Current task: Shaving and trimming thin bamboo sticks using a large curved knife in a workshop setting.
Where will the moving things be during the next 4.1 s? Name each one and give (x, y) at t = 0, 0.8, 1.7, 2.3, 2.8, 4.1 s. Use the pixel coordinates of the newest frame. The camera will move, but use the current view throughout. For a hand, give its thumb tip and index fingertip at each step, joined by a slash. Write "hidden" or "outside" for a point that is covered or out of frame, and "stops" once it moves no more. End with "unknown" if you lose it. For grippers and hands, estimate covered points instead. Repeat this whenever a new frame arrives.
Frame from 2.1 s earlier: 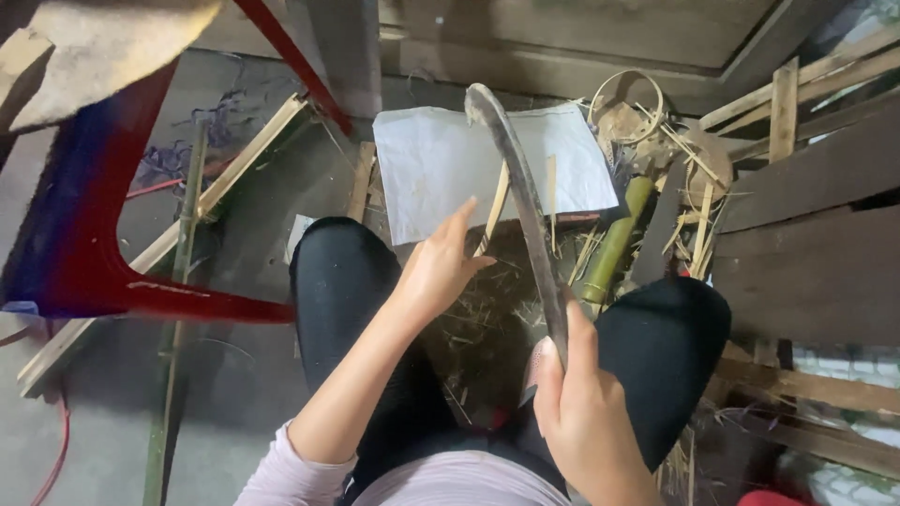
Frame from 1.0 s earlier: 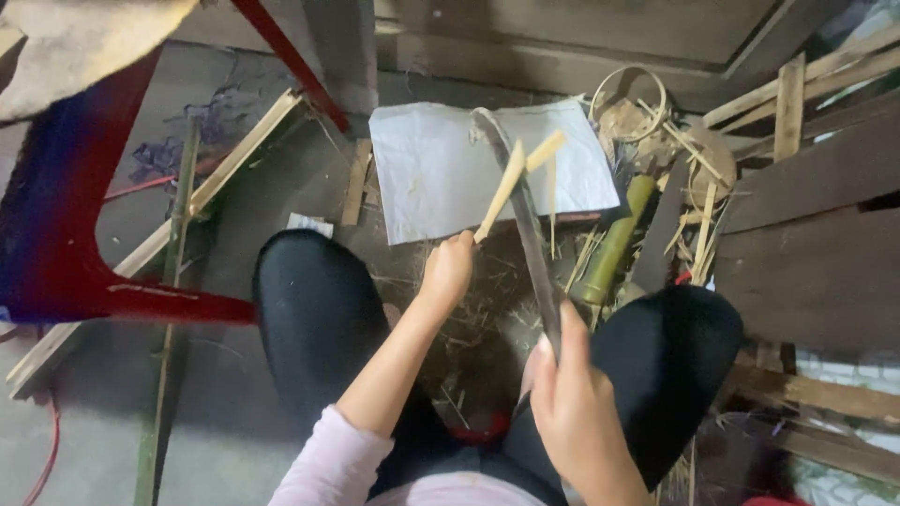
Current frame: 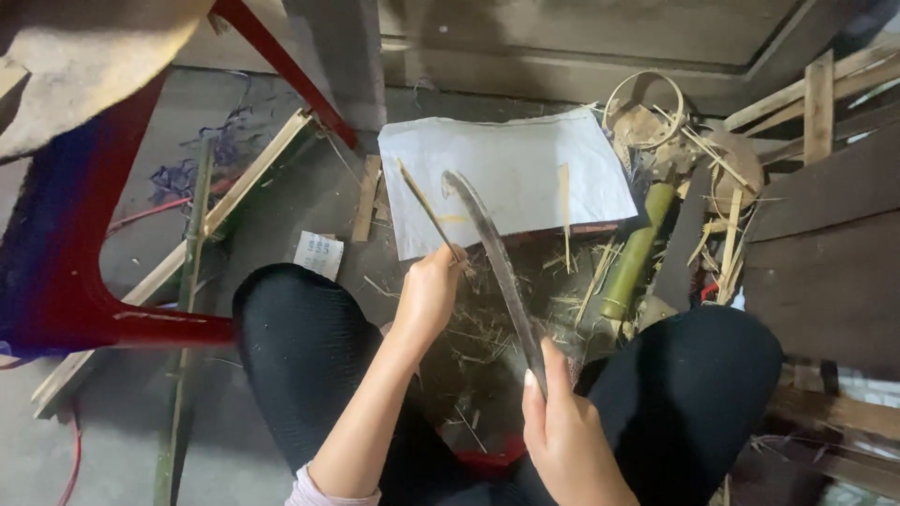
large curved knife: (506, 281) (549, 265) (540, 264) (550, 264) (546, 263) (512, 287)
thin bamboo stick: (439, 228) (474, 231) (491, 235) (498, 234) (499, 224) (482, 208)
left hand: (461, 271)/(458, 259) (485, 274)/(474, 265) (494, 275)/(482, 266) (496, 270)/(483, 264) (494, 267)/(481, 263) (432, 277)/(423, 256)
right hand: (529, 393)/(545, 342) (572, 413)/(592, 343) (569, 418)/(586, 346) (578, 419)/(599, 358) (569, 408)/(586, 345) (528, 374)/(538, 330)

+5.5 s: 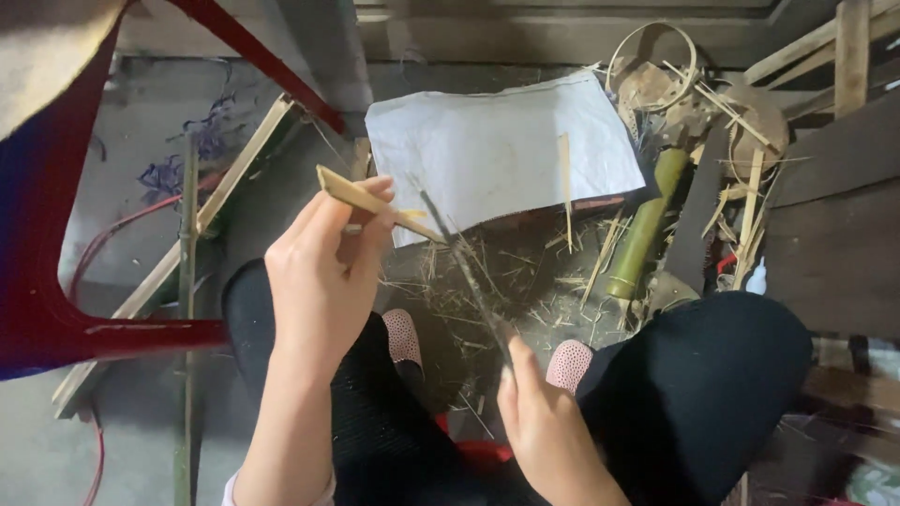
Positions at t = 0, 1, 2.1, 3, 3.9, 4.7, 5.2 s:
large curved knife: (471, 277) (441, 293) (510, 282) (513, 242) (586, 214) (512, 326) (394, 386)
thin bamboo stick: (380, 208) (412, 232) (391, 229) (405, 163) (392, 153) (388, 327) (383, 328)
left hand: (384, 224)/(384, 185) (381, 229)/(358, 209) (365, 213)/(346, 196) (315, 150)/(292, 96) (362, 295)/(368, 245) (370, 382)/(387, 347) (368, 373)/(392, 359)
right hand: (508, 383)/(509, 332) (498, 414)/(494, 335) (530, 355)/(536, 315) (483, 298)/(498, 252) (571, 265)/(566, 234) (531, 436)/(532, 381) (438, 456)/(445, 400)

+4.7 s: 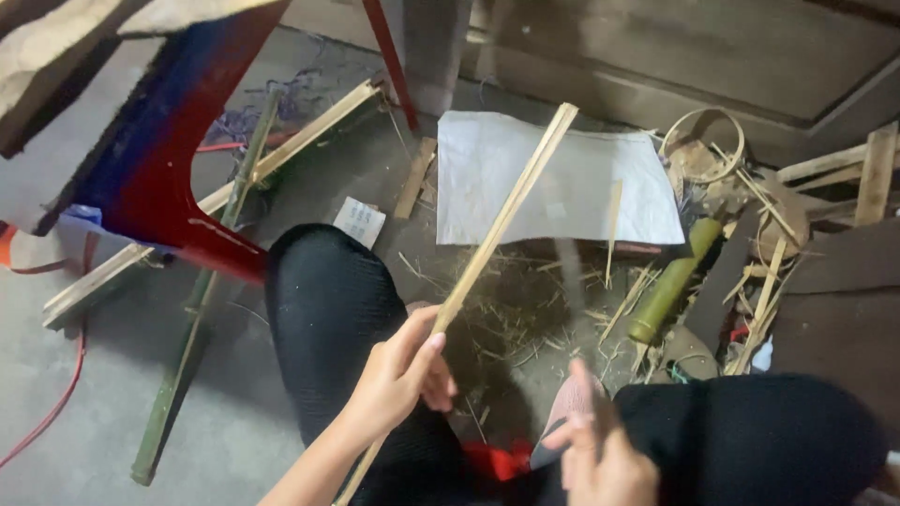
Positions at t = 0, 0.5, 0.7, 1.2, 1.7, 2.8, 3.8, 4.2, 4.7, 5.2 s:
large curved knife: (577, 316) (441, 354) (434, 351) (443, 349) (487, 333) (469, 347) (501, 335) (457, 353) (577, 306) (549, 309)
thin bamboo stick: (461, 292) (454, 293) (450, 290) (461, 292) (462, 329) (446, 338) (443, 344) (442, 348) (429, 270) (236, 194)
left hand: (437, 338)/(453, 312) (434, 331)/(454, 324) (428, 326)/(440, 334) (426, 331)/(430, 309) (438, 353)/(434, 362) (417, 359)/(413, 361) (412, 364)/(409, 371) (407, 370)/(407, 374) (391, 311)/(401, 318) (171, 66)/(159, 53)
right hand: (582, 417)/(584, 370) (473, 428)/(488, 377) (467, 428)/(474, 407) (474, 410)/(500, 391) (499, 400)/(515, 389) (491, 415)/(515, 412) (517, 402)/(528, 428) (509, 406)/(526, 412) (589, 322)/(558, 348) (559, 331)/(542, 345)

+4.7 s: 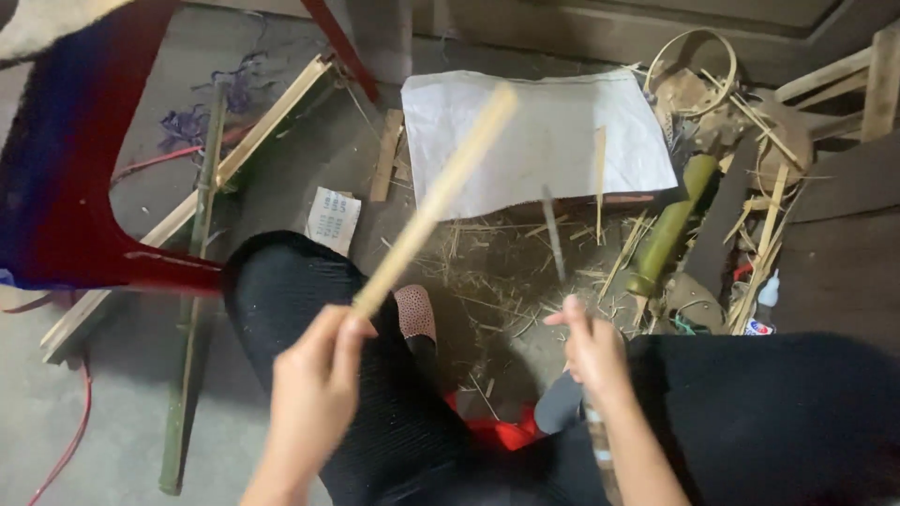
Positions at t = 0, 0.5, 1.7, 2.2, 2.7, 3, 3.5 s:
large curved knife: (562, 281) (535, 285) (584, 285) (587, 271) (603, 257) (600, 255) (597, 261)
thin bamboo stick: (387, 274) (176, 214) (429, 158) (505, 188) (520, 199) stops
left hand: (350, 326)/(364, 331) (60, 84)/(45, 71) (457, 202)/(453, 185) (508, 236)/(500, 230) (519, 239)/(506, 233) stops
right hand: (576, 299)/(548, 327) (547, 309)/(533, 323) (591, 321)/(561, 301) (602, 395)/(629, 288) (614, 423)/(665, 307) (615, 426)/(656, 312) (610, 432)/(647, 319)

